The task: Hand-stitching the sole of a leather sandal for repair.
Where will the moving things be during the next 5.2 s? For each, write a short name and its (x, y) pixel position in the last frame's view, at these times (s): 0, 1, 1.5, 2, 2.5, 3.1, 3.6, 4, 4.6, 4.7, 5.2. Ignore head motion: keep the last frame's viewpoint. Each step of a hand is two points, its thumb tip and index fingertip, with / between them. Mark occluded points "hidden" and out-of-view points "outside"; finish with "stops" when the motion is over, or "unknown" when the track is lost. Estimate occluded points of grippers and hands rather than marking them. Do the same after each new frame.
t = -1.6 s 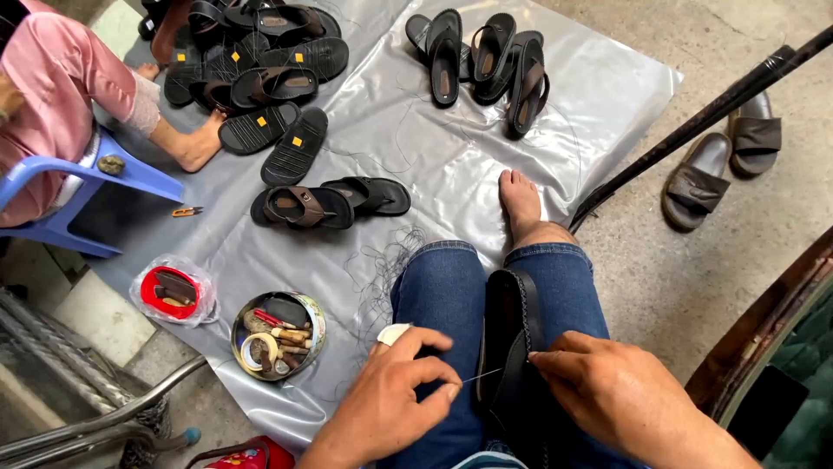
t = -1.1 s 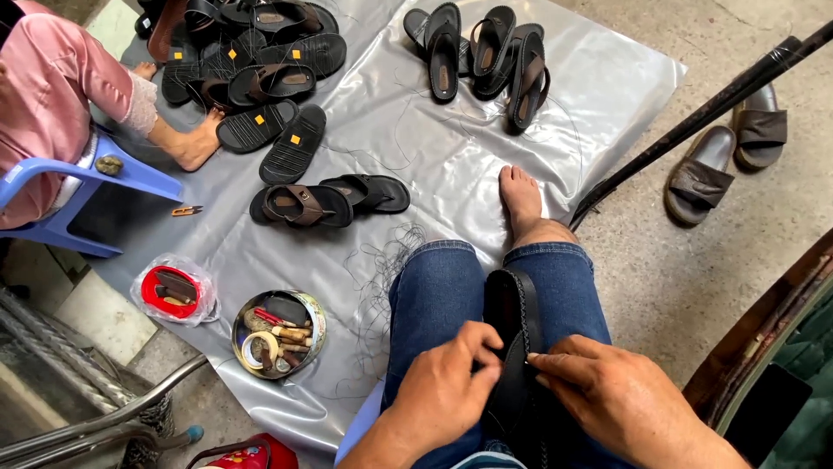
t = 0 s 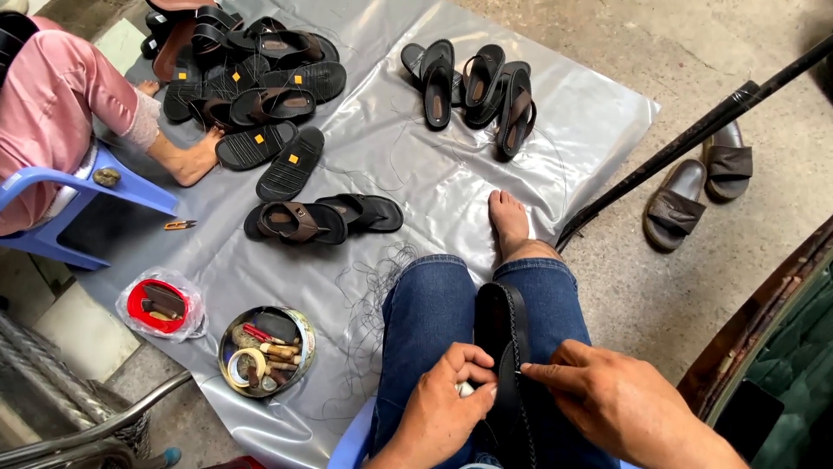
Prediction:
black leather sandal with stitched edge: (504, 374) (506, 379) (514, 379) (518, 382) (518, 388) (511, 383) (510, 380) (512, 375) stops
wooden-handled stitching awl: (525, 373) hidden hidden hidden (790, 353) (562, 371) (566, 379) (573, 388) (612, 369) (582, 366) (528, 371)
thin stitching thread: hidden (551, 374) (554, 376) (539, 380) (530, 373) (528, 369) (474, 388) (522, 374) (549, 404) (550, 403) (533, 394)
left hand: (496, 391)/(493, 367) (483, 382)/(509, 361) (551, 408)/(543, 368) (515, 391)/(520, 386) (486, 385)/(494, 362) (477, 406)/(473, 402) (421, 333)/(449, 331) (493, 363)/(505, 344) (352, 341)/(346, 324) (443, 359)/(443, 327) (504, 389)/(500, 385)
right hand: (555, 394)/(520, 370) (611, 382)/(572, 344) (595, 395)/(554, 355) (550, 372)/(593, 394) outside/(831, 283) (532, 374)/(530, 368) (534, 374)/(532, 374) (536, 380)/(534, 376) (624, 385)/(597, 345) (605, 388)/(568, 354) (559, 385)/(525, 366)

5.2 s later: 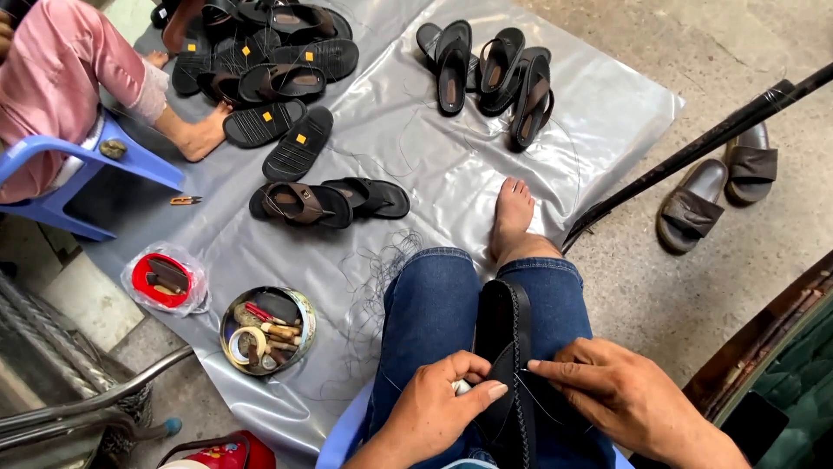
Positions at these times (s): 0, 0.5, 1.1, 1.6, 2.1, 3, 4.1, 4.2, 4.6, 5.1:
wooden-handled stitching awl: (527, 371) hidden hidden hidden hidden hidden (591, 392) (586, 384) (546, 390) (558, 386)
thin stitching thread: (531, 395) (531, 397) (392, 395) (392, 396) (388, 393) hidden hidden hidden (523, 386) (531, 394)
left hand: (502, 388)/(497, 384) (502, 391)/(501, 383) (525, 403)/(526, 376) (521, 402)/(521, 380) (517, 395)/(514, 376) (484, 359)/(485, 340) (542, 384)/(544, 374) (540, 382)/(544, 372) (515, 405)/(526, 398) (493, 419)/(516, 398)
right hand: (558, 387)/(525, 366) (558, 388)/(523, 364) (556, 387)/(529, 362) (551, 384)/(527, 366) (531, 376)/(527, 368) (542, 392)/(527, 365) (563, 402)/(555, 349) (559, 389)/(552, 356) (535, 393)/(555, 397) unknown

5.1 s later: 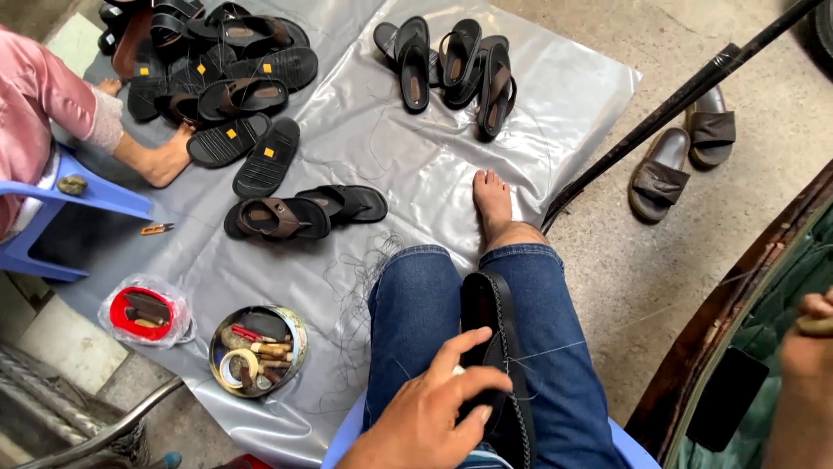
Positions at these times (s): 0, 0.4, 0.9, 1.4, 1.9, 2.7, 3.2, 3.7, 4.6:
wooden-handled stitching awl: (544, 367) (554, 363) (565, 354) (563, 350) (519, 359) hidden hidden (514, 355) (565, 362)
thin stitching thread: (518, 378) (525, 383) (487, 359) (514, 348) (463, 368) (393, 374) (466, 363) (494, 360) (547, 352)
left hand: (483, 407)/(503, 385) (466, 382)/(474, 355) (433, 343)/(451, 352) (471, 362)/(500, 338) (385, 335)/(388, 310) (502, 376)/(500, 365) (439, 374)/(443, 369) (480, 352)/(488, 340) (533, 367)/(533, 356)

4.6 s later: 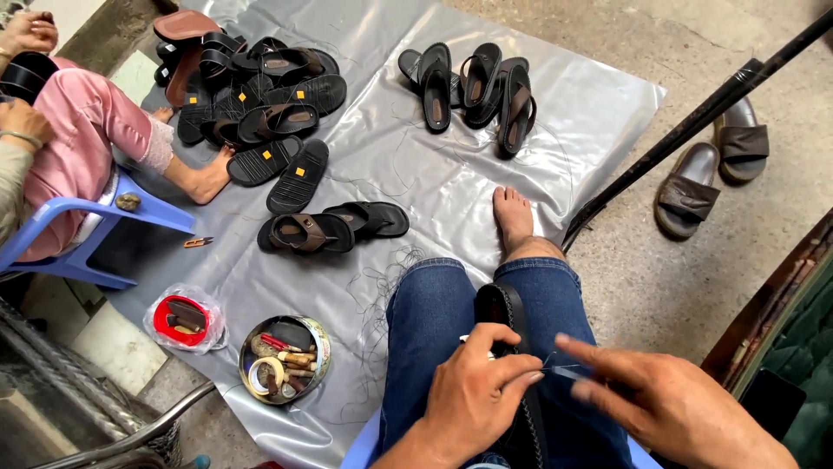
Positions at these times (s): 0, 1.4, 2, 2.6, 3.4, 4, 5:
wooden-handled stitching awl: (573, 375) (553, 365) (574, 377) (585, 407) (523, 367) hidden hidden
thin stitching thread: (553, 365) (520, 369) (522, 363) (528, 385) (532, 389) hidden (394, 398)
left hand: (538, 378)/(538, 367) (471, 393)/(474, 393) (475, 367)/(484, 333) (438, 371)/(454, 357) (507, 391)/(503, 379) (534, 394)/(525, 379) (520, 392)/(512, 368)
right hand: (583, 397)/(554, 338) (541, 370)/(534, 359) (539, 373)/(532, 363) (548, 411)/(538, 403) (555, 382)/(521, 364) (563, 390)/(536, 359) (539, 376)/(530, 363)

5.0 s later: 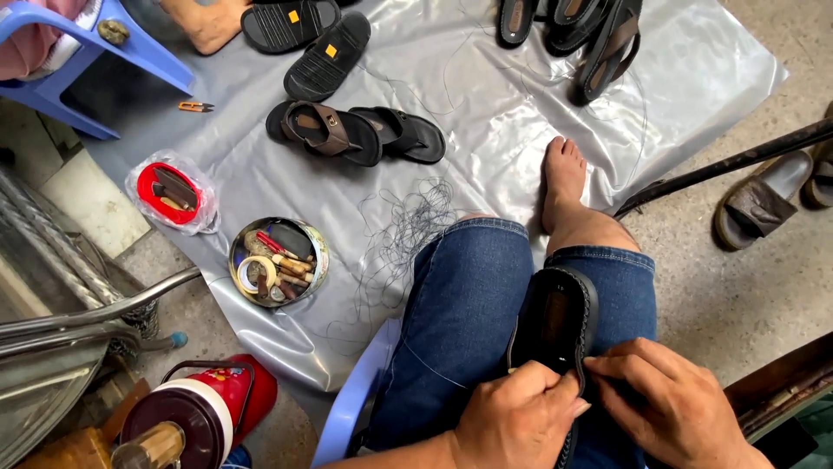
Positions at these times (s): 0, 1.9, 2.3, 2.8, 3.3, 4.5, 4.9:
black leather sandal with stitched edge: (554, 357) (557, 344) (553, 371) (554, 379) (558, 385) (589, 378) (585, 389)
wooden-handled stitching awl: hidden hidden hidden hidden hidden (579, 381) (600, 387)
thin stitching thread: (427, 365) hidden hidden hidden hidden (583, 373) (554, 376)
left hand: (581, 402)/(582, 374) (517, 369)/(540, 354) (535, 362)/(528, 336) (535, 375)/(553, 302) (524, 368)/(586, 358) (580, 412)/(583, 409) (543, 392)/(569, 370)
right hand: (596, 382)/(590, 365) (588, 384)/(574, 369) (582, 390)/(571, 362) (584, 394)/(566, 361) (624, 414)/(575, 359) (579, 391)/(599, 397) outside

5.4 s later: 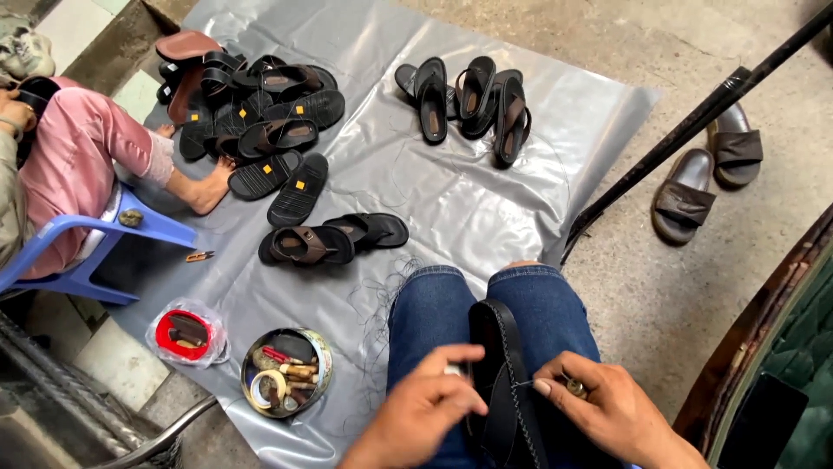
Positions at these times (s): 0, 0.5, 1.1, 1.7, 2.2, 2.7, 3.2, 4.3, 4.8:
black leather sandal with stitched edge: (505, 386) (508, 381) (498, 379) (500, 378) (501, 367) (500, 374) (504, 381) (511, 382) (510, 386)
wooden-handled stitching awl: (573, 386) (575, 380) (551, 361) hidden hidden hidden hidden (555, 363) (762, 329)
thin stitching thread: (523, 383) (524, 378) (511, 372) hidden hidden hidden hidden (528, 375) (549, 382)
left hand: (471, 395)/(482, 415) (488, 385)/(504, 354) (353, 340)/(351, 336) (506, 394)/(502, 392) (508, 397)/(508, 380) (489, 390)/(496, 387) (488, 385)/(527, 357) (515, 393)/(518, 388) (494, 399)/(506, 357)
right hand: (539, 386)/(540, 392) (537, 375)/(537, 384) (577, 380)/(540, 350) (552, 390)/(516, 370) (536, 391)/(523, 371) (536, 393)/(518, 370) (541, 402)/(521, 368) (544, 370)/(563, 377) (795, 267)/(799, 253)

